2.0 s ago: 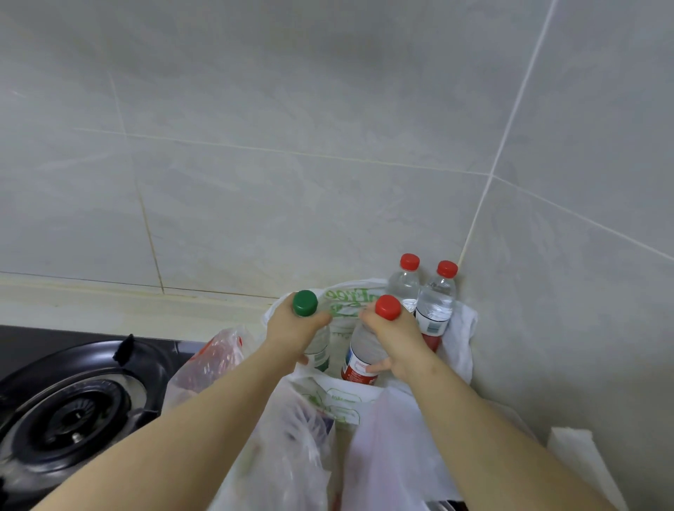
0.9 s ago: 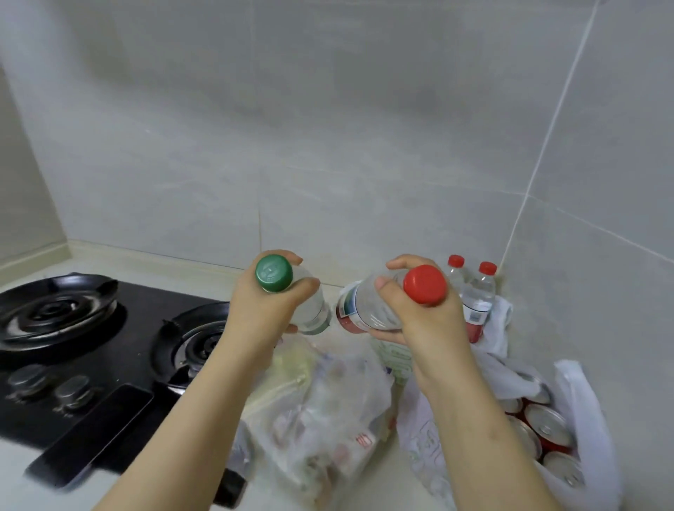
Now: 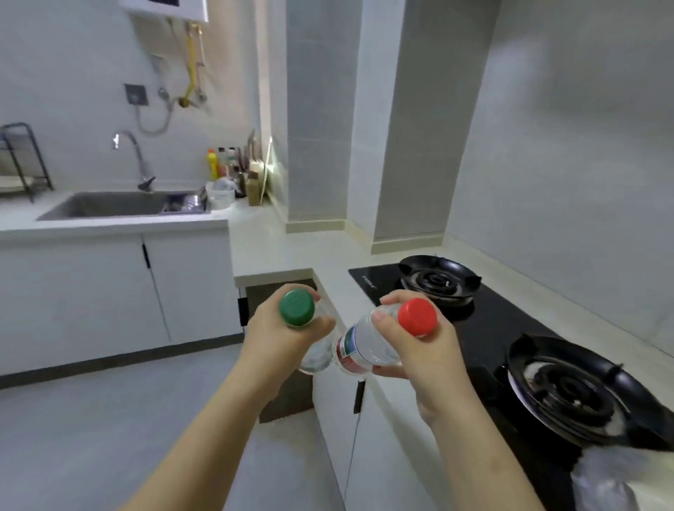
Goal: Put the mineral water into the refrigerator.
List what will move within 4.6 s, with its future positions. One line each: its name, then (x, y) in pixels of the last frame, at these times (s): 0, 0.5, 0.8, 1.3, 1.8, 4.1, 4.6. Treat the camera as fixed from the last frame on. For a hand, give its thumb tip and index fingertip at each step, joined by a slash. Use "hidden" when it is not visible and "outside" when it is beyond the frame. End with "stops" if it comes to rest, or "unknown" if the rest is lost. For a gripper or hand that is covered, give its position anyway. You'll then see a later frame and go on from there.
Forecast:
green-capped water bottle: (311, 337) outside hidden hidden hidden hidden hidden
red-capped water bottle: (374, 339) (199, 464) outside hidden hidden hidden hidden
left hand: (334, 319)/(322, 295) (120, 478)/(85, 466) unknown
right hand: (371, 317)/(379, 301) (172, 442)/(175, 417) outside unknown

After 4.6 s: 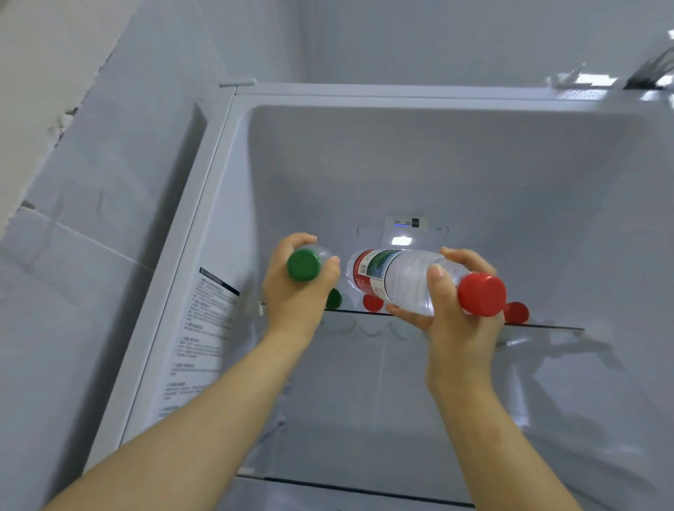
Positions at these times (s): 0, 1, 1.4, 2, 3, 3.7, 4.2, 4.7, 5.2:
green-capped water bottle: (312, 263) (321, 270) (325, 278) (327, 279) (327, 278) (327, 277) (325, 277) (327, 287) (327, 287)
red-capped water bottle: (414, 280) (374, 273) (375, 276) (372, 277) (362, 277) (360, 280) (363, 280) (367, 291) (367, 291)
left hand: (333, 257)/(317, 239) (341, 276)/(325, 259) (344, 248)/(329, 264) (319, 284)/(325, 257) (320, 283)/(327, 255) (319, 277)/(324, 256) (319, 274)/(319, 260) (345, 362)/(339, 345) outside/(369, 505)
right hand: (425, 272)/(445, 256) (371, 249)/(381, 241) (370, 251)/(382, 242) (363, 255)/(378, 246) (363, 241)/(367, 247) (386, 276)/(367, 267) (374, 275)/(369, 264) (388, 359)/(384, 338) outside/(427, 510)

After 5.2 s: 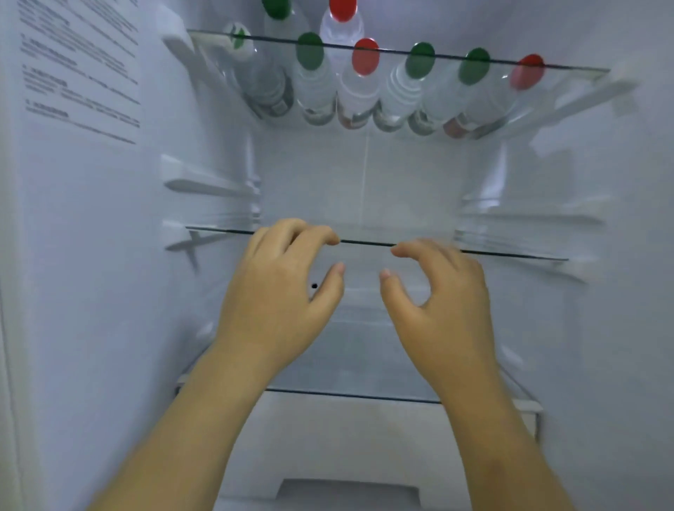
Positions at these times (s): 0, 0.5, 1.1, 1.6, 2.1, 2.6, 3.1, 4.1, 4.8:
left hand: (336, 262)/(330, 244) outside/(413, 488) unknown
right hand: (387, 269)/(387, 249) outside/(449, 508) unknown

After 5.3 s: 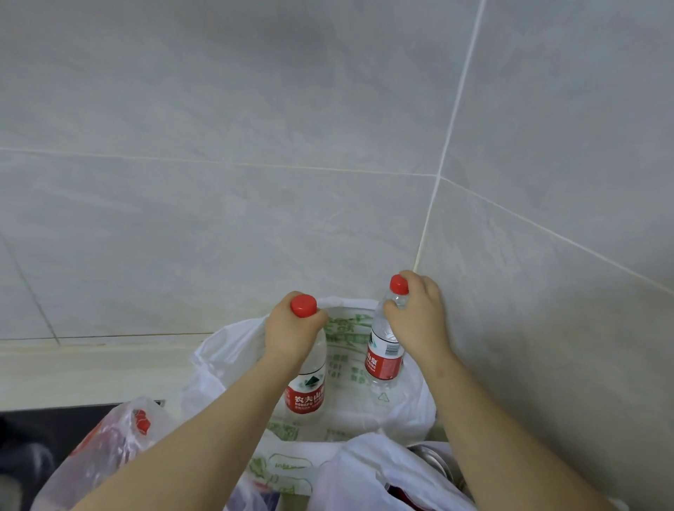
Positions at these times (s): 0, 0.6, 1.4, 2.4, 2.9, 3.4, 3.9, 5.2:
red-capped water bottle: (306, 363) (308, 363) (293, 379) outside hidden hidden hidden hidden
red-capped water bottle: (388, 334) (384, 344) (378, 370) outside hidden hidden hidden hidden
left hand: (323, 313)/(317, 312) (334, 324)/(326, 323) (316, 356)/(304, 337) outside unknown
right hand: (392, 300)/(400, 272) (367, 313)/(377, 308) (366, 342)/(373, 331) outside unknown

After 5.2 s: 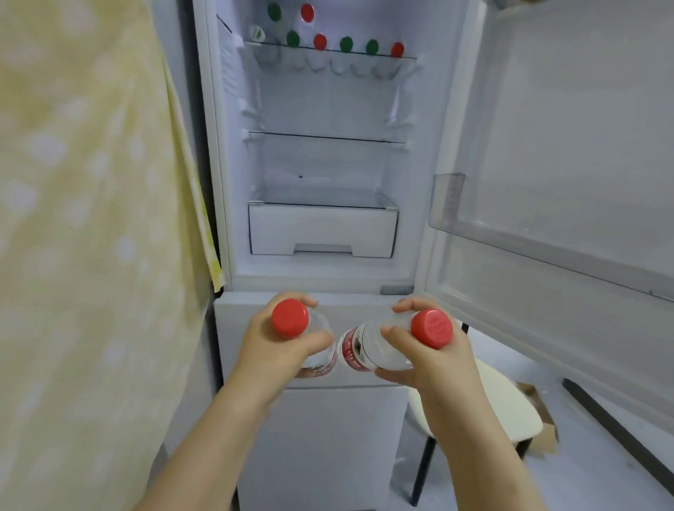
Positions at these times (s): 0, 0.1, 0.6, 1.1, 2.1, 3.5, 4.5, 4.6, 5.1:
red-capped water bottle: (312, 341) (308, 308) (316, 185) (302, 115) (316, 31) (337, 24) stops
red-capped water bottle: (388, 342) (377, 307) (375, 183) (360, 120) (358, 48) (366, 37) (364, 37) (364, 36) (358, 26)
left hand: (337, 334)/(321, 305) (331, 298)/(318, 273) (335, 174)/(321, 155) (318, 115)/(304, 94) (327, 38)/(314, 12) (347, 26)/(339, 2) (332, 28)/outside stops
right hand: (381, 332)/(392, 314) (371, 296)/(382, 282) (368, 175)/(384, 163) (357, 120)/(368, 109) (355, 51)/(366, 40) (362, 34)/(371, 26) (361, 31)/(370, 22) (361, 27)/(370, 17) (351, 12)/(366, 5)

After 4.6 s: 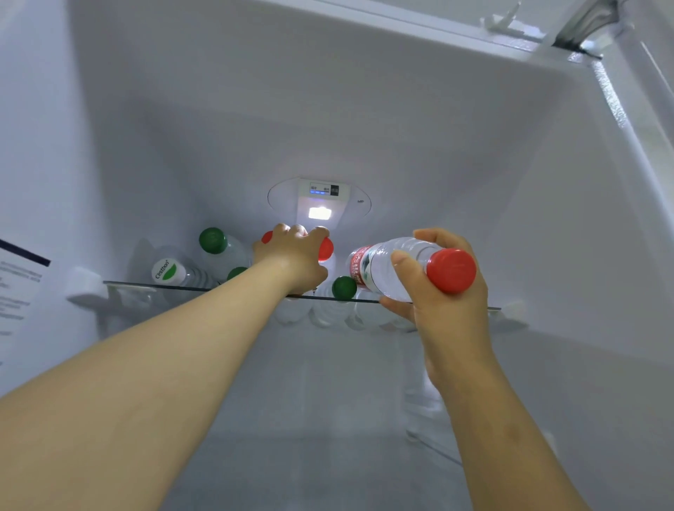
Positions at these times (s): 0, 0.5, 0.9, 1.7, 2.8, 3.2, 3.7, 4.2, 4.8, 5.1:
red-capped water bottle: (401, 269) (368, 257) (362, 261) (362, 261) (359, 268) (355, 274) (355, 274) hidden hidden hidden
left hand: (318, 261)/(320, 231) (313, 258)/(323, 228) (315, 257)/(324, 227) (316, 260)/(323, 230) (313, 261)/(318, 232) (287, 342)/(287, 309) outside unknown
right hand: (393, 253)/(419, 233) (356, 237)/(382, 228) (350, 257)/(361, 242) (371, 242)/(378, 228) (370, 263)/(382, 235) (350, 316)/(366, 279) outside unknown

